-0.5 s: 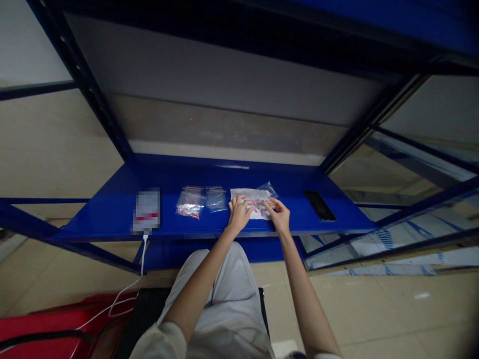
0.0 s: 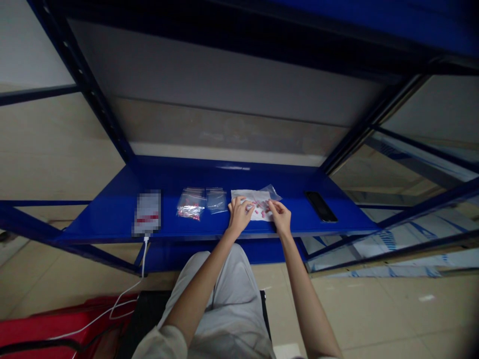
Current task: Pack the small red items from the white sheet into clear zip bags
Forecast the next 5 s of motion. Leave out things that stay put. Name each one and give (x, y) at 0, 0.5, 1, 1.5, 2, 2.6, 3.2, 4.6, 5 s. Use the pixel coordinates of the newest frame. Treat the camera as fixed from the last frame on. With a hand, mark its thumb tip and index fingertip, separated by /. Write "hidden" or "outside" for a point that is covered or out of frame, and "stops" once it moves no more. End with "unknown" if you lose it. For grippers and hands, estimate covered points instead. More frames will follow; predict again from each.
empty clear zip bag: (265, 196) (276, 193) (260, 197) (238, 188) (220, 196) (221, 202) (227, 209) (224, 221) (224, 222)
left hand: (254, 207)/(253, 206) (250, 207)/(252, 197) (252, 206)/(258, 202) (238, 209)/(239, 196) (223, 209)/(227, 204) (220, 209)/(221, 206) (219, 210)/(224, 210) stops
right hand: (269, 203)/(268, 201) (274, 202)/(274, 198) (269, 203)/(267, 199) (278, 201)/(273, 199) (285, 203)/(279, 205) (278, 202)/(273, 207) (240, 208)/(239, 201) (232, 209)/(230, 209) (230, 211)/(229, 211)

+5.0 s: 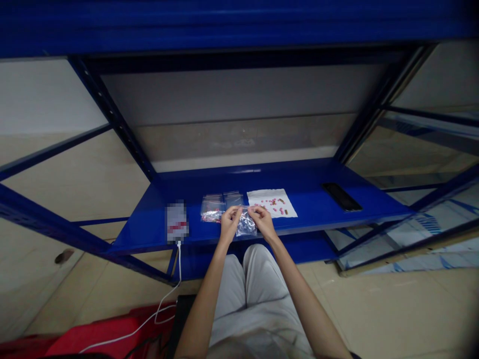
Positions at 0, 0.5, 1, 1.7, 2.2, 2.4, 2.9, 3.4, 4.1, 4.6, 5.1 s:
empty clear zip bag: (245, 221) (247, 222) (248, 221) (247, 222) (244, 222) (245, 223) (246, 223) (246, 223) (246, 222) (246, 224) (241, 212)
left hand: (242, 210)/(244, 210) (241, 210)/(243, 214) (243, 210)/(244, 212) (242, 211)/(242, 212) (239, 209)/(240, 215) (239, 209)/(239, 217) (241, 209)/(241, 215) (242, 209)/(243, 216) (244, 209)/(244, 215) (243, 210)/(243, 224) (241, 212)/(241, 210)

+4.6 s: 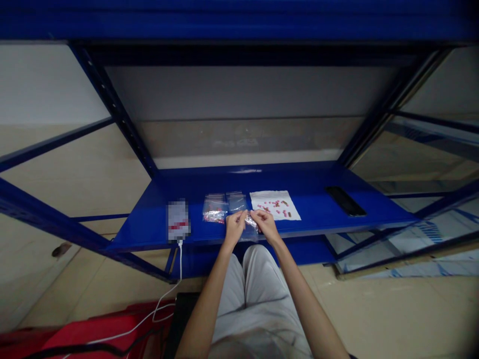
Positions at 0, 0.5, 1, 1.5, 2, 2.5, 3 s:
empty clear zip bag: (249, 225) (245, 213) (245, 210) (236, 201) (238, 202) (234, 201) (237, 205)
clear zip bag with red items: (215, 209) (215, 209) (215, 209) (215, 209) (215, 207) (215, 207) (223, 219)
left hand: (247, 211)/(246, 226) (245, 214)/(245, 211) (225, 211)/(221, 204) (217, 210)/(216, 203) (216, 211)/(218, 207) (215, 211)/(217, 208) (222, 218)/(229, 222)
right hand: (251, 213)/(250, 218) (250, 214)/(253, 205) (253, 210)/(252, 207) (242, 199)/(241, 197) (240, 209)/(245, 199) (232, 212)/(236, 202) (239, 219)/(235, 210)

